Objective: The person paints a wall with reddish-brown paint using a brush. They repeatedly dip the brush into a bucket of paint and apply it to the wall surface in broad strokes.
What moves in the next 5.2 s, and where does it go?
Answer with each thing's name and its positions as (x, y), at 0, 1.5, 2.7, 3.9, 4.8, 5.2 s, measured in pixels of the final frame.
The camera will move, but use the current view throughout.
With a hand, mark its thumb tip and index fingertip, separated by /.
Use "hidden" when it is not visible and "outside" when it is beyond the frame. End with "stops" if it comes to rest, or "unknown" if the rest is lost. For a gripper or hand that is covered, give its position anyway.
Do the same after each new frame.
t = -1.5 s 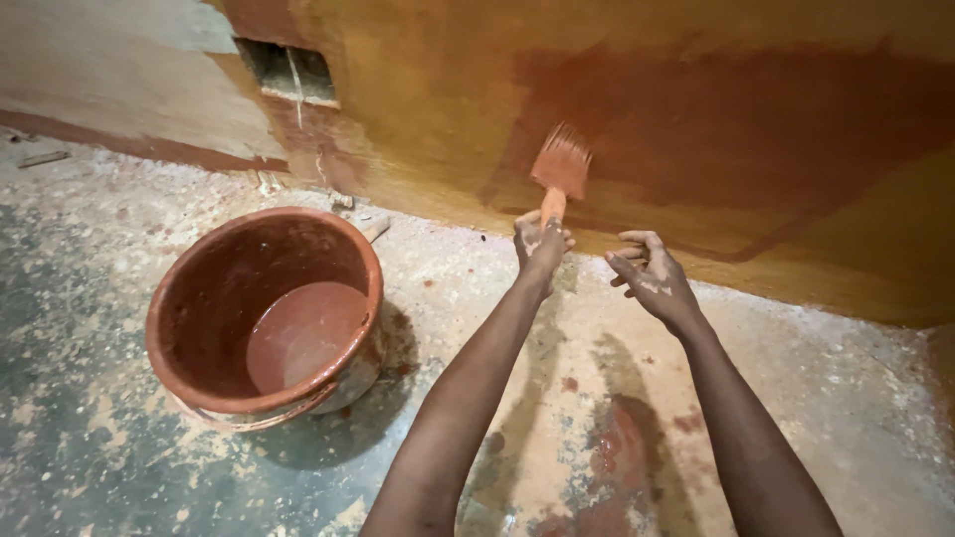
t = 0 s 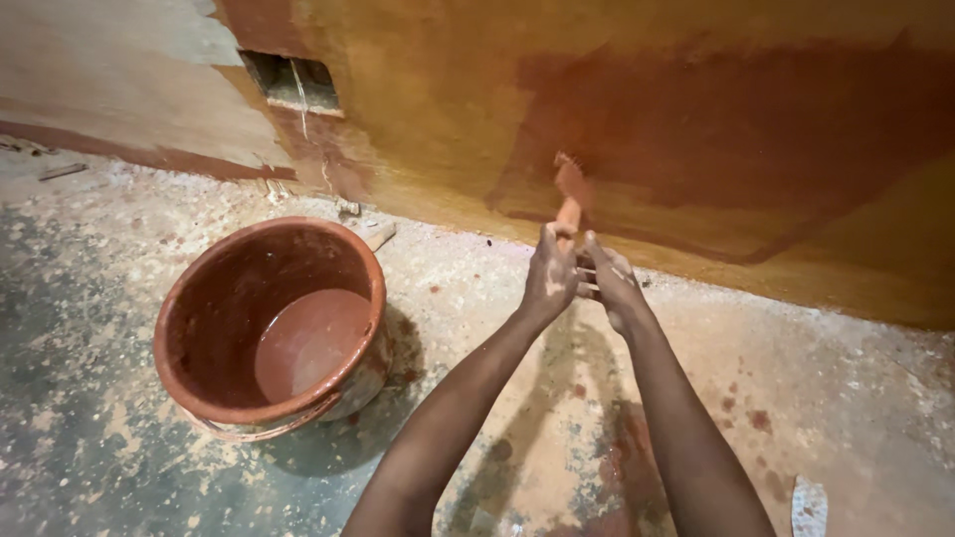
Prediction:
paintbrush with orange handle: (571, 200) (659, 202) (777, 239) (670, 248) (777, 230) (788, 243)
left hand: (572, 246)/(571, 233) (561, 204)/(543, 195) (608, 228)/(586, 216) (580, 199)/(584, 209) (619, 248)/(617, 259) (669, 242)/(659, 249)
right hand: (591, 239)/(576, 252) (632, 258)/(663, 241) (771, 291)/(790, 278) (698, 296)/(703, 272) (778, 293)/(794, 273) (752, 288)/(776, 277)

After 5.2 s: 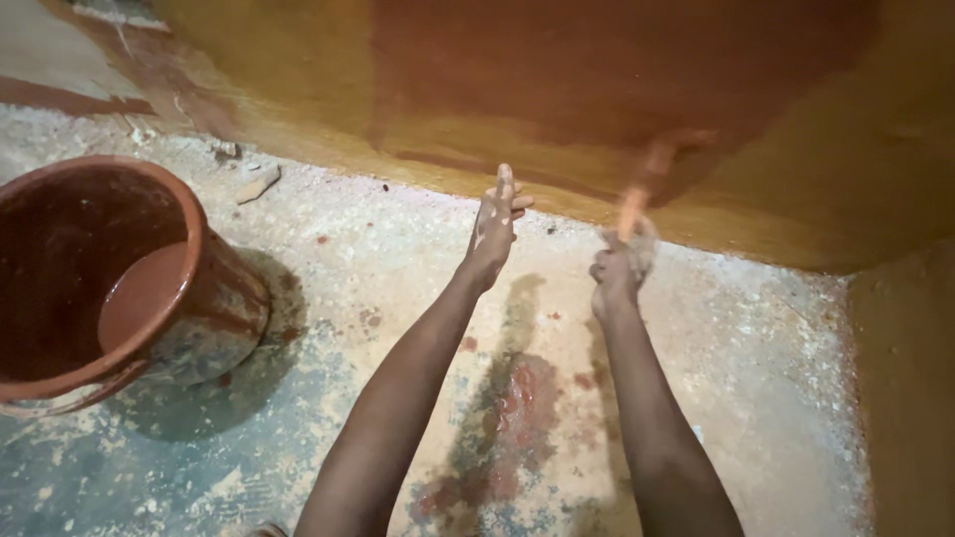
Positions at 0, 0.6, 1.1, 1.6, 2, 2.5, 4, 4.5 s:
paintbrush with orange handle: (646, 180) (701, 201) (741, 214) (699, 191) (644, 192) (714, 227) (635, 191) (725, 206)
left hand: (503, 176)/(515, 187) (521, 174)/(518, 182) (547, 172)/(537, 183) (563, 169)/(550, 174) (540, 164)/(533, 169) (534, 147)/(530, 159) (458, 148)/(474, 159) (462, 148)/(478, 163)
right hand: (610, 229)/(637, 217) (665, 245)/(697, 240) (717, 248)/(733, 243) (698, 249)/(709, 231) (651, 247)/(657, 227) (703, 243)/(691, 249) (615, 253)/(644, 221) (673, 243)/(712, 243)

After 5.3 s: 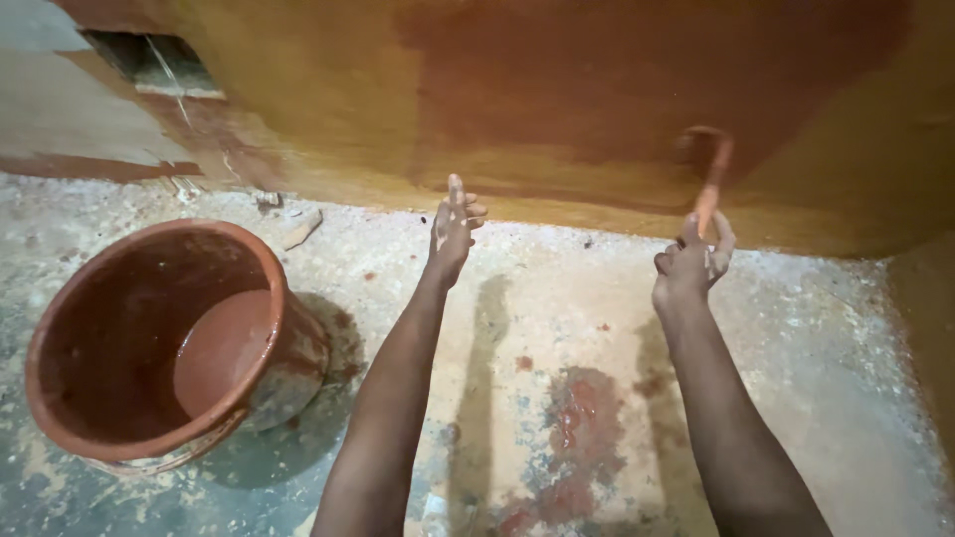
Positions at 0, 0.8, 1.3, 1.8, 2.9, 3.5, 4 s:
paintbrush with orange handle: (712, 182) (533, 197) (590, 189) (613, 213) (497, 189) (549, 191) (609, 184)
left hand: (455, 182)/(474, 198) (431, 187)/(444, 206) (411, 198)/(425, 211) (378, 192)/(409, 206) (348, 179)/(385, 193) (369, 169)/(406, 184) (454, 165)/(487, 179)
right hand: (690, 215)/(712, 211) (559, 252)/(563, 224) (551, 246)/(579, 229) (583, 250)/(605, 248) (501, 244)/(522, 220) (560, 243)/(575, 213) (632, 245)/(643, 204)

